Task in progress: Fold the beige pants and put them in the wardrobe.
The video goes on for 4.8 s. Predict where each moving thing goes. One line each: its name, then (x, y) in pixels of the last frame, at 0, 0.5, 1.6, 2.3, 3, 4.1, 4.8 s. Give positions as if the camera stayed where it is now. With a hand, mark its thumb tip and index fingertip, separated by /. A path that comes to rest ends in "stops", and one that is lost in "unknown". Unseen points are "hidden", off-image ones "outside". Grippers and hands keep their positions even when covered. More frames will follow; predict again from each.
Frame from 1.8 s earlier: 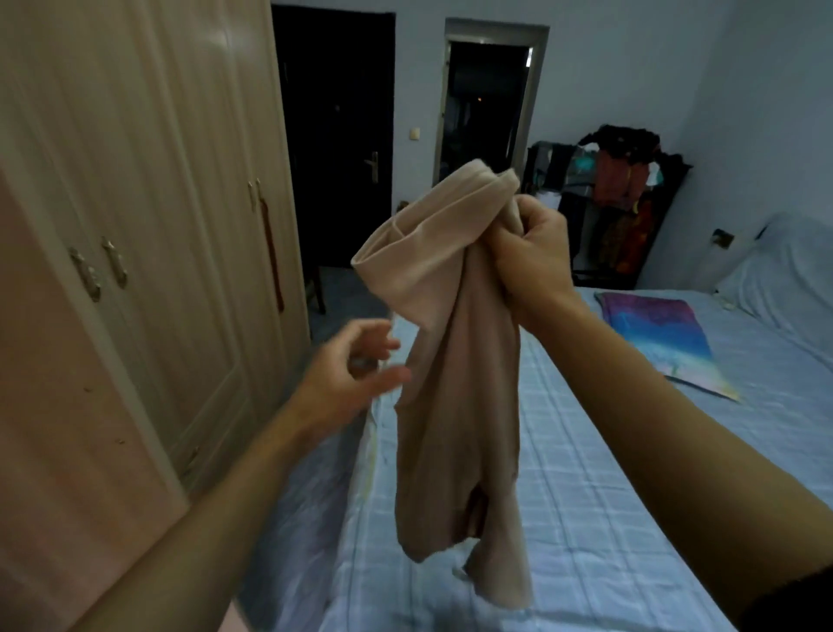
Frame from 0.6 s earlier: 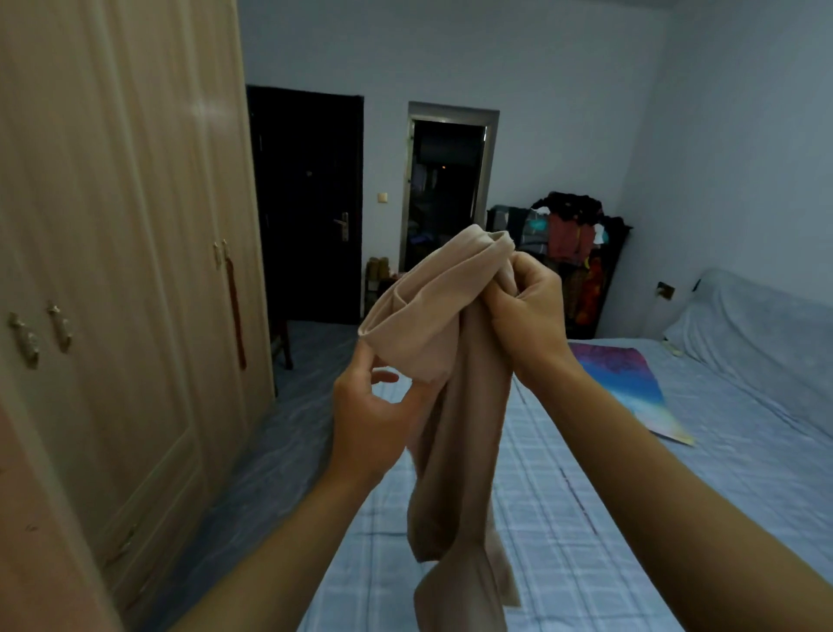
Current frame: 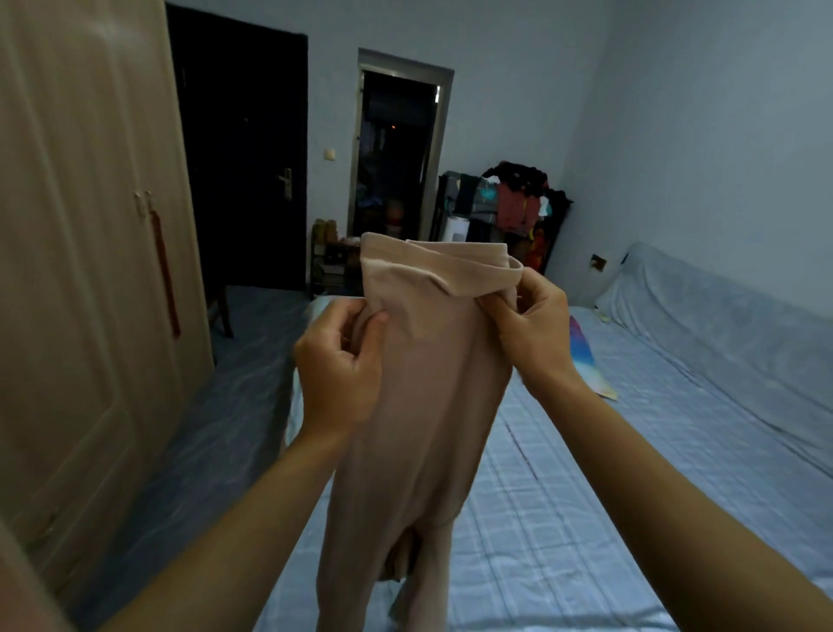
beige pants: (419, 424) (432, 401) (396, 482) (390, 488) (386, 482) (409, 381) (424, 317)
left hand: (381, 309)/(378, 326) (400, 342)/(401, 349) (381, 559)/(376, 526) (323, 533)/(327, 519) (342, 516)/(347, 512) (413, 293)/(404, 304) (423, 207)/(415, 220)
right hand: (485, 279)/(486, 288) (469, 324)/(471, 332) (394, 531)/(388, 519) (367, 554)/(374, 515) (372, 520)/(375, 516) (435, 307)/(434, 313) (448, 267)/(452, 273)

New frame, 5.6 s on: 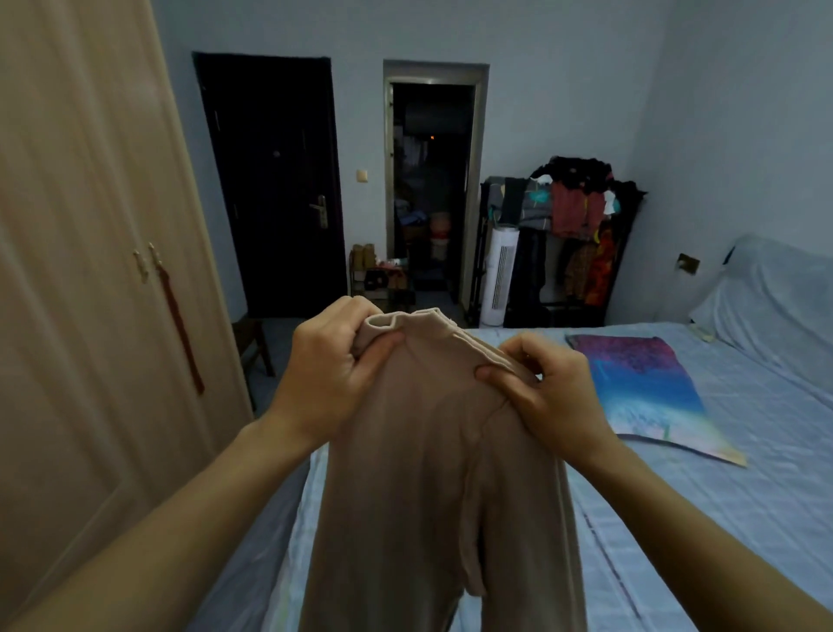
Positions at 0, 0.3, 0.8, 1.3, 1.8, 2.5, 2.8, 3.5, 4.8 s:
beige pants: (436, 476) (468, 410) (476, 427) outside outside outside outside outside outside
left hand: (397, 325)/(382, 335) (434, 292)/(420, 301) (445, 400)/(431, 406) outside outside outside outside outside outside/(349, 621)
right hand: (480, 367)/(496, 367) (495, 320)/(508, 322) (509, 417)/(520, 419) outside outside outside outside outside outside

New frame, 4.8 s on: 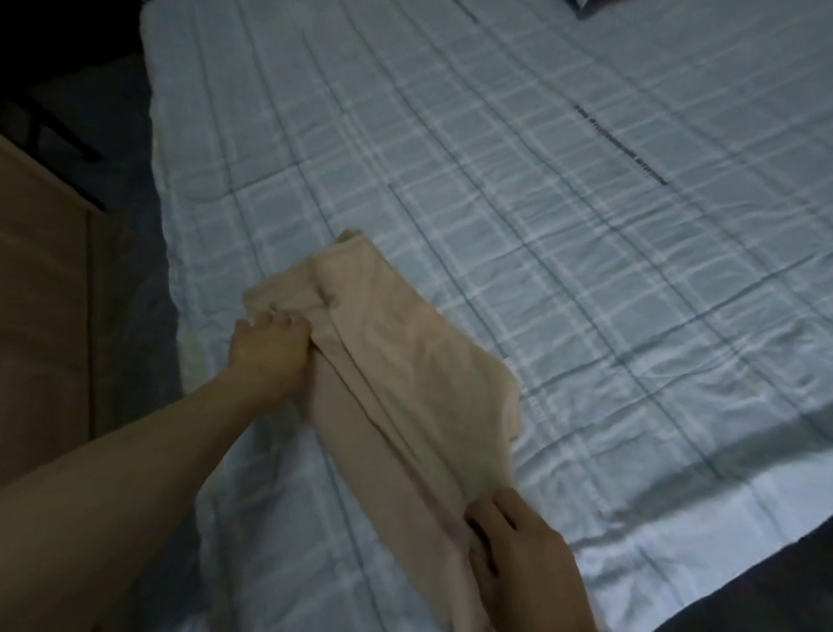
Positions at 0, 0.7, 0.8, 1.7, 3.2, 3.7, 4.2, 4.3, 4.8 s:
beige pants: (404, 404) (407, 422) (405, 420) (421, 461) (424, 460) (420, 473) outside outside (399, 471)
left hand: (299, 342)/(295, 332) (343, 381)/(369, 359) (343, 371)/(357, 361) (446, 394)/(467, 368) outside/(547, 606) outside/(539, 609) outside outside (356, 455)/(360, 427)
right hand: (481, 580)/(476, 546) (529, 577)/(519, 550) (539, 583)/(529, 568) (517, 518)/(529, 511) outside/(551, 585) (575, 618)/(554, 592) outside outside (419, 406)/(422, 400)

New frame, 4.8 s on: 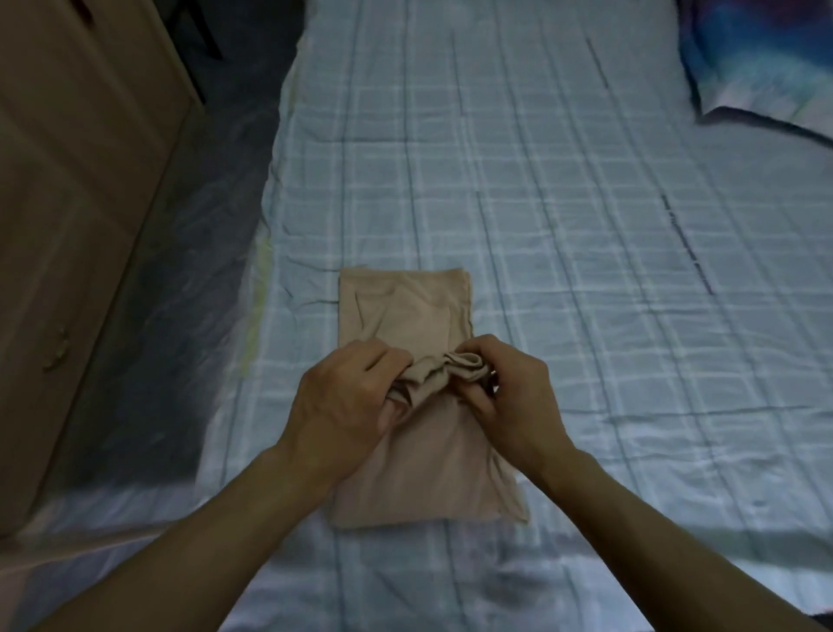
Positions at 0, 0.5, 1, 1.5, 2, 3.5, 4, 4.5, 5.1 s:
beige pants: (423, 410) (428, 360) (412, 373) (410, 363) (405, 408) (418, 373) (409, 309) hidden hidden
left hand: (394, 385)/(401, 367) (398, 307)/(400, 274) (408, 346)/(402, 308) (390, 484)/(394, 410) (376, 485)/(372, 477) (381, 430)/(403, 400) (319, 339)/(361, 299) unknown
right hand: (453, 371)/(458, 368) (449, 277)/(453, 236) (412, 348)/(423, 310) (440, 479)/(437, 395) (459, 490)/(449, 471) (454, 421)/(432, 393) (485, 369)/(467, 292) unknown

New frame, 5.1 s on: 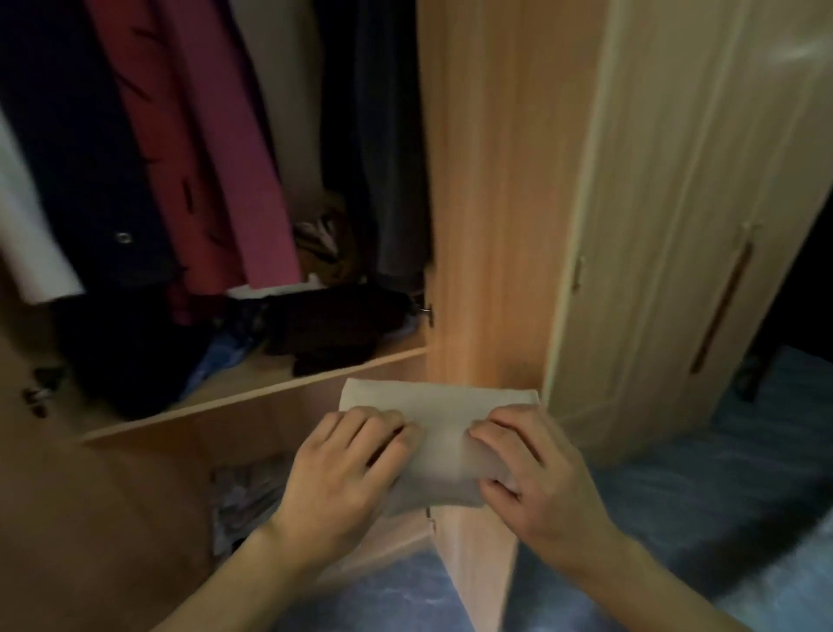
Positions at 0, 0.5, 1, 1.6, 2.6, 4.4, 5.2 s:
beige pants: (442, 443) (289, 400) (323, 341) (328, 333) (332, 298) (328, 281) (320, 294)
left hand: (395, 447)/(412, 428) (258, 394)/(262, 378) (301, 341)/(306, 324) (306, 319)/(308, 312) (331, 305)/(327, 290) (325, 299)/(318, 272) (323, 340)/(310, 304)
right hand: (494, 464)/(479, 424) (336, 387)/(319, 357) (350, 332)/(339, 312) (346, 311)/(343, 305) (334, 309)/(333, 297) (334, 311)/(335, 282) (341, 330)/(347, 299)

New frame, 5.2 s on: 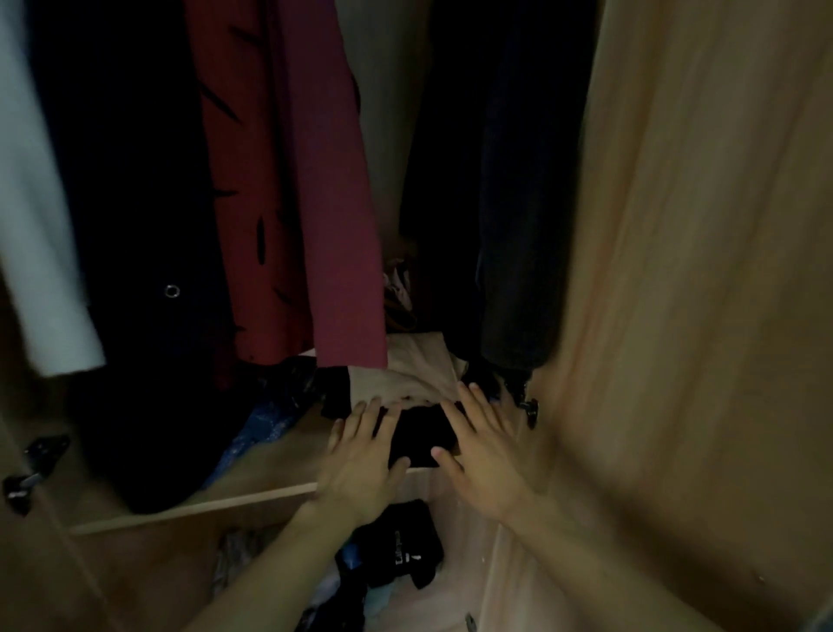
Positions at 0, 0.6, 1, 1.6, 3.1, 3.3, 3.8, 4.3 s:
light wooden wardrobe door: (703, 287) (703, 287) (703, 287) (707, 259) (500, 262) (481, 256) (460, 251) (468, 246)
left hand: (407, 452)/(394, 396) (511, 478)/(496, 402) (601, 518)/(566, 428) (649, 532)/(606, 427) (339, 505)/(320, 413) (301, 437)/(284, 357) (277, 411)/(259, 347) (266, 384)/(247, 321)
right hand: (436, 443)/(445, 395) (564, 498)/(561, 418) outside outside (399, 469)/(413, 343) (356, 443)/(368, 324) (324, 393)/(329, 294) (316, 377)/(323, 305)

